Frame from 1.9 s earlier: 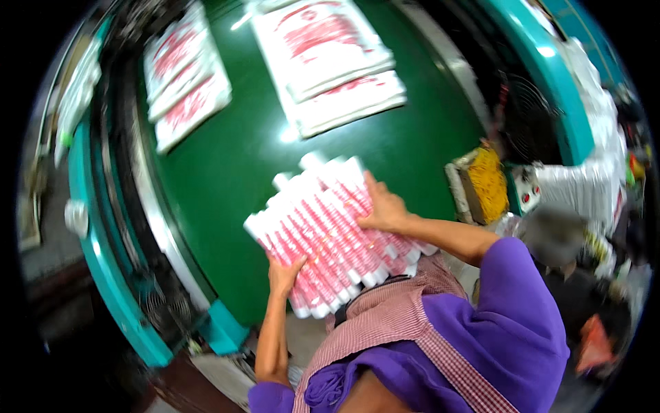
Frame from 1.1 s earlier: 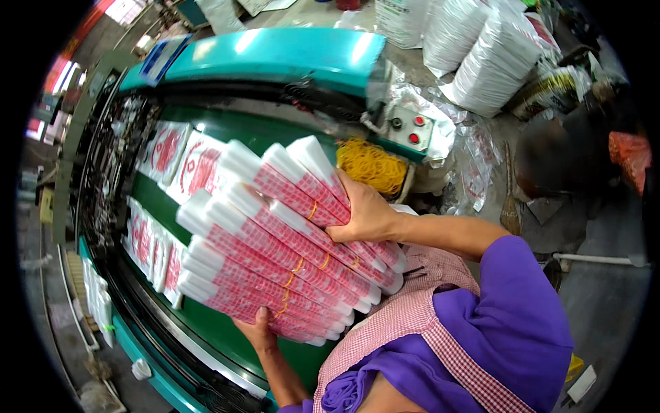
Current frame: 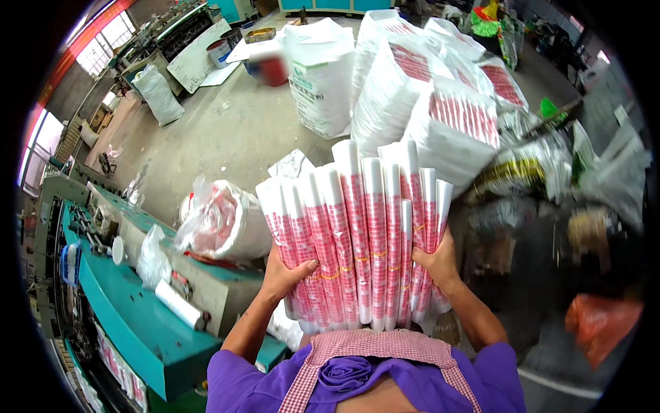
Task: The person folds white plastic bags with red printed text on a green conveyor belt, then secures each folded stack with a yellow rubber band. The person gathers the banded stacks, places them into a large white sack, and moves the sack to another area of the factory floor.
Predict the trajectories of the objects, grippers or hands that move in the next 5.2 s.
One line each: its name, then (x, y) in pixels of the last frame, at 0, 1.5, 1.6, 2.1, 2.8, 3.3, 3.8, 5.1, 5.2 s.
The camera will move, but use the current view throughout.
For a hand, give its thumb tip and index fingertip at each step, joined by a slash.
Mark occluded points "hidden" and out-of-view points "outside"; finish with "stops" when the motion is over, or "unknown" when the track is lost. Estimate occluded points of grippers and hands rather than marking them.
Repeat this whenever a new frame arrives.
bunch of banded red-printed plastic bags: (356, 240) (301, 60) (302, 61) (304, 59) (295, 57) (304, 48) (311, 59) (316, 60) (319, 64)
large filled white sack: (322, 81) (322, 81) (322, 81) (322, 81) (339, 108) (345, 104) (337, 101) stops
left hand: (315, 262)/(300, 232) (296, 46)/(300, 51) (296, 53)/(301, 51) (301, 51)/(304, 56) (260, 70)/(279, 57) (268, 69)/(271, 67) (271, 79)/(273, 81) (266, 72)/(270, 74) (266, 65)/(271, 66)
right hand: (409, 246)/(422, 218) (318, 68)/(333, 69) (317, 64)/(333, 68) (329, 57)/(342, 47) (305, 43)/(311, 45) (277, 65)/(277, 55) (311, 66)/(330, 57) (297, 71)/(321, 77) (296, 80)/(321, 79)

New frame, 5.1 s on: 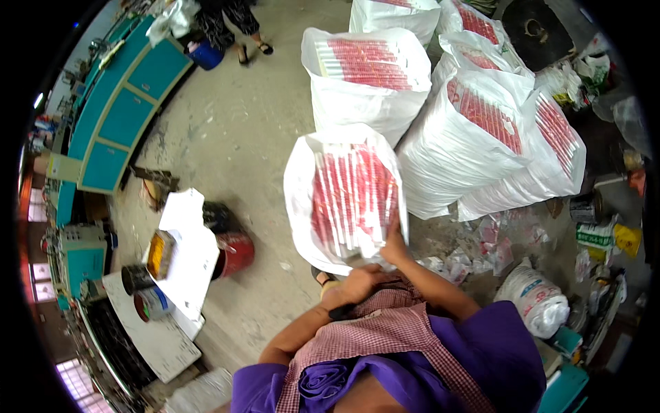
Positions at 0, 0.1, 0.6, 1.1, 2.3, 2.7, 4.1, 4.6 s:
bunch of banded red-printed plastic bags: (354, 201) (358, 201) (380, 189) (370, 189) (382, 214) hidden hidden hidden
large filled white sack: (345, 198) (337, 202) (315, 208) (296, 174) (280, 41) stops
left hand: (379, 285)/(385, 280) (372, 283)/(381, 276) (256, 267)/(260, 260) (267, 180)/(270, 172) (320, 102)/(333, 94) (278, 27)/(282, 24) outside outside
right hand: (369, 236)/(398, 209) (378, 243)/(403, 209) (378, 214)/(393, 192) (367, 195)/(394, 186) (378, 224)/(405, 216) (460, 137)/(466, 147) outside/(488, 4) outside

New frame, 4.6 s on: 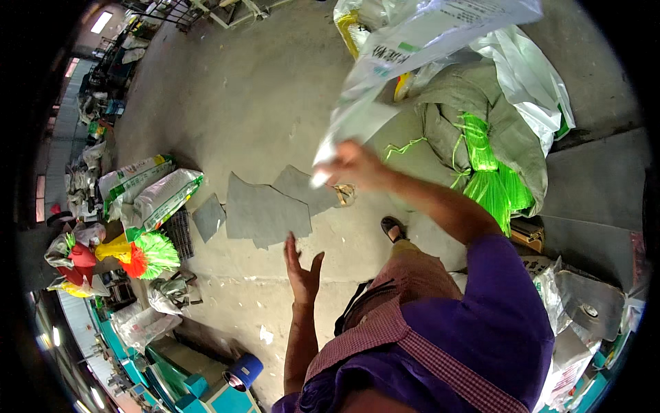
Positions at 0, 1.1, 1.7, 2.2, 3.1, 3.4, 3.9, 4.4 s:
empty white woven sack with green print: (397, 67) outside outside outside outside outside stops
left hand: (318, 257)/(294, 240) outside outside outside outside outside outside outside
right hand: (325, 174)/(323, 171) outside outside outside outside outside outside outside

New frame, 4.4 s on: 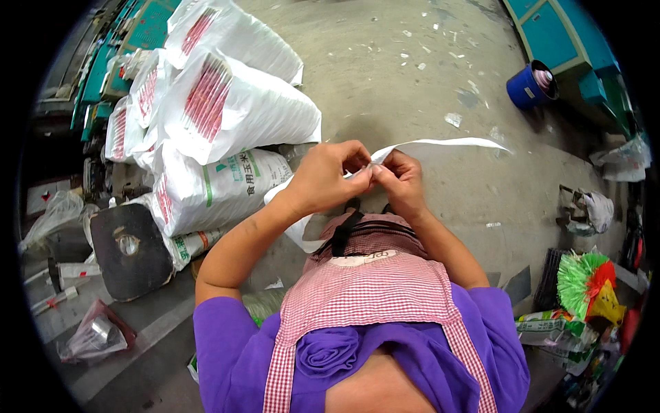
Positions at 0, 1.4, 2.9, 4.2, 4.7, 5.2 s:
empty white woven sack with green print: (382, 165) (319, 162) (340, 84) (312, 11) outside outside
left hand: (368, 173)/(365, 169) (261, 149)/(278, 138) (259, 71)/(247, 59) (245, 26)/(249, 19) outside outside
right hand: (373, 167)/(370, 171) (370, 150)/(363, 145) (375, 47)/(370, 53) outside outside outside

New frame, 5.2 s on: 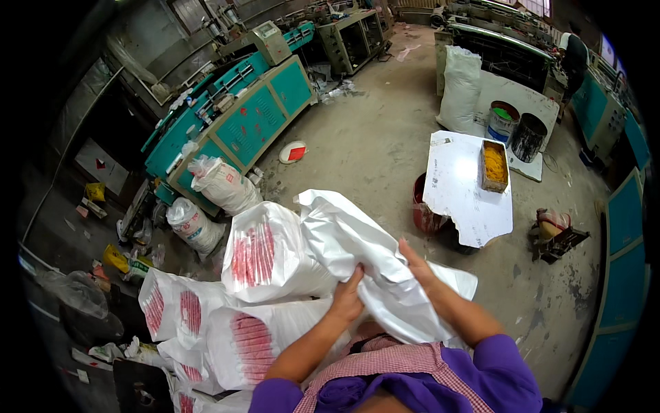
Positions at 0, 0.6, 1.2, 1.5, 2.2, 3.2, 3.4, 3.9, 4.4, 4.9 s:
empty white woven sack with green print: (376, 268) (359, 193) (345, 93) (371, 104) (376, 59) (398, 30) (402, 26) (413, 17) (424, 20) (423, 17)
left hand: (359, 272)/(364, 265) (315, 194)/(320, 199) (340, 98)/(344, 101) (327, 106)/(333, 109) (351, 47)/(351, 50) (382, 29)/(385, 33) (395, 21)/(396, 25) (410, 17)/(410, 20) (409, 17)/(409, 19) (417, 9)/(417, 10)
right hand: (410, 239)/(389, 252) (379, 189)/(366, 172) (357, 89)/(356, 97) (430, 101)/(432, 100) (387, 53)/(387, 58) (412, 29)/(415, 25) (407, 27)/(408, 27) (417, 14)/(417, 16) (447, 24)/(448, 27) (428, 16)/(428, 18)

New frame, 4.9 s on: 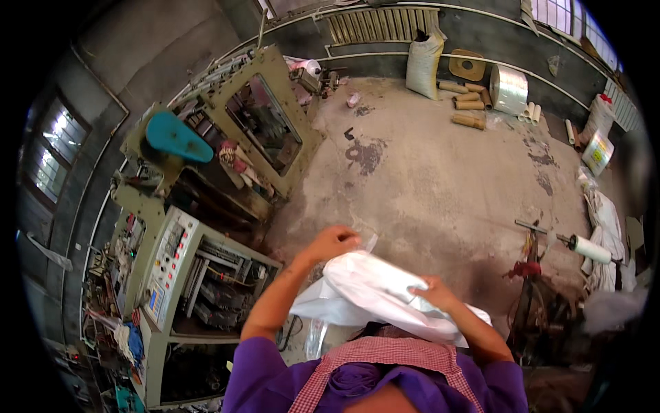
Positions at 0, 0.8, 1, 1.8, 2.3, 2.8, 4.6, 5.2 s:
empty white woven sack with green print: (384, 297) (444, 136) (434, 105) (388, 77) (404, 97) (362, 190) outside outside
left hand: (356, 241)/(357, 238) (401, 123)/(406, 131) (401, 100)/(405, 107) (399, 76)/(398, 84) (392, 109)/(392, 119) (388, 179)/(379, 218) outside outside
right hand: (412, 290)/(412, 281) (511, 125)/(509, 133) (487, 106)/(488, 102) (393, 68)/(390, 80) (402, 79)/(394, 77) (361, 173)/(354, 177) (278, 404)/outside outside

